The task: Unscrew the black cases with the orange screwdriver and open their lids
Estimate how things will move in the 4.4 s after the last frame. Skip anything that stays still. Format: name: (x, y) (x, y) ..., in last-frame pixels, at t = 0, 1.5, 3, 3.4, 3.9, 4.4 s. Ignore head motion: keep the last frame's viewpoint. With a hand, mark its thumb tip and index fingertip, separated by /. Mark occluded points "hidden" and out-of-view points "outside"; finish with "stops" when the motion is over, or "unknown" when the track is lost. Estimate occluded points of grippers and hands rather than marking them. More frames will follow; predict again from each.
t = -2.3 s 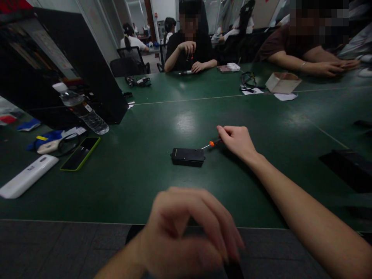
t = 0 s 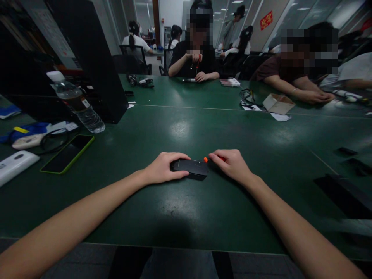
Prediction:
orange screwdriver: (207, 160) (211, 155) (200, 155) stops
left hand: (189, 175)/(191, 161) (189, 175)/(192, 162) (190, 175)/(191, 162) (190, 176)/(191, 162) (189, 176)/(191, 162) (179, 175)/(186, 161)
right hand: (209, 156)/(211, 163) (212, 152)/(218, 156) (200, 177)/(200, 166) stops

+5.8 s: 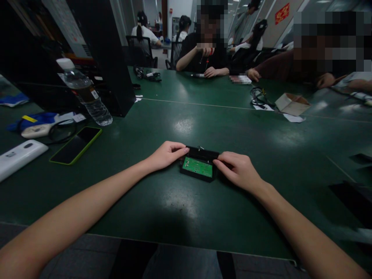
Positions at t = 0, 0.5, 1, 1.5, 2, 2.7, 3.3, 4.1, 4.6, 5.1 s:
black case with green circuit board: (197, 168) (197, 168) (197, 168) (197, 168) (197, 168) (197, 168) (197, 168) (198, 170) (283, 122) (315, 152)
black case lid: (202, 154) (202, 153) (202, 153) (201, 155) (202, 155) (202, 154) (202, 155) (195, 141) (195, 140) (196, 144)
left hand: (191, 151)/(190, 157) (190, 149)/(190, 154) (191, 149)/(191, 155) (191, 150)/(192, 154) (190, 151)/(193, 150) (191, 152)/(192, 152) (191, 153)/(191, 154) (185, 140)/(185, 144) stops
right hand: (215, 162)/(216, 167) (216, 161)/(215, 165) (216, 161)/(219, 167) (215, 159)/(213, 153) (216, 158)/(213, 153) (217, 158)/(214, 152) (216, 161)/(213, 153) (200, 181)/(205, 144) (282, 129)/(312, 108) (315, 156)/(331, 149)

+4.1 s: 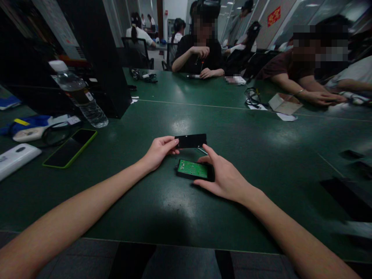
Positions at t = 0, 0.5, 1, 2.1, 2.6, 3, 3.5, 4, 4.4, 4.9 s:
black case with green circuit board: (194, 170) (275, 122) (307, 149) (307, 154) stops
black case lid: (191, 141) (190, 140) (192, 144) (340, 143) (318, 145) (312, 145) (323, 154) (325, 155) (324, 153) hidden
left hand: (181, 141)/(181, 145) (182, 140)/(180, 144) (183, 143)/(182, 146) (190, 160)/(197, 162) (189, 161)/(196, 165) (189, 162)/(197, 166) stops
right hand: (196, 181)/(201, 144) (274, 128)/(301, 107) (306, 153)/(321, 146) (323, 143)/(336, 141) (306, 146)/(314, 145) (310, 147)/(310, 145) (316, 151)/(338, 147) (317, 156)/(327, 157) (318, 157)/(325, 156) unknown

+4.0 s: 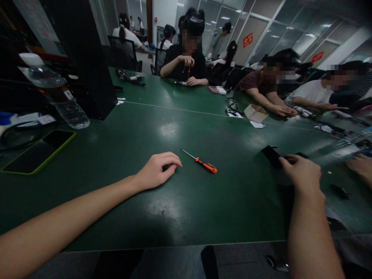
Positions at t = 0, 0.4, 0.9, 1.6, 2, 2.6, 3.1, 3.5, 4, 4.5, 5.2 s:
orange screwdriver: (200, 162) (200, 162) (200, 162) (200, 162) (200, 162) (200, 162) (198, 161) (205, 144) (201, 149) stops
black case: (302, 198) (302, 198) (302, 198) (302, 198) (304, 211) (189, 181) (180, 173) (180, 172) (180, 172) (180, 171) (180, 165)
left hand: (176, 166)/(182, 169) (176, 167)/(182, 169) (177, 167)/(183, 170) (176, 169)/(183, 172) (176, 169)/(183, 172) (181, 174)/(185, 161) (183, 178)/(186, 167) (182, 177)/(185, 166) (182, 177)/(185, 166) (182, 178)/(184, 165) (177, 168)/(177, 145)

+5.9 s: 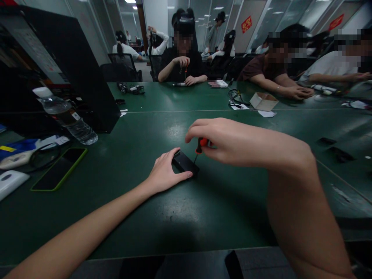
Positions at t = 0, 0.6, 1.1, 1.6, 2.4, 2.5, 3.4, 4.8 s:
orange screwdriver: (200, 148) (187, 148) (185, 148) (186, 148) hidden hidden hidden (173, 139)
right hand: (201, 147)/(190, 148) (189, 145)/(184, 148) (190, 145)/(185, 148) (189, 145)/(185, 148) (170, 160)/(165, 165) (161, 174)/(157, 177) (172, 158)/(155, 156) (162, 141)/(159, 139)

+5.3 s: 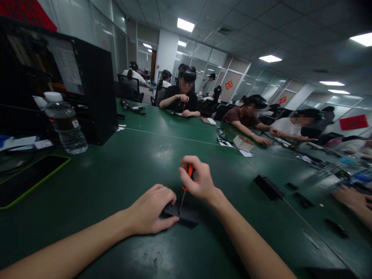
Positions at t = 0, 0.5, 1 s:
orange screwdriver: (186, 184) (218, 173) (207, 179)
black case: (181, 214) (171, 195) (172, 196)
left hand: (175, 219)/(173, 207) (171, 200)/(172, 192) (175, 201)/(176, 188)
right hand: (181, 172)/(180, 166) (225, 159)/(228, 163) (211, 164)/(214, 167)

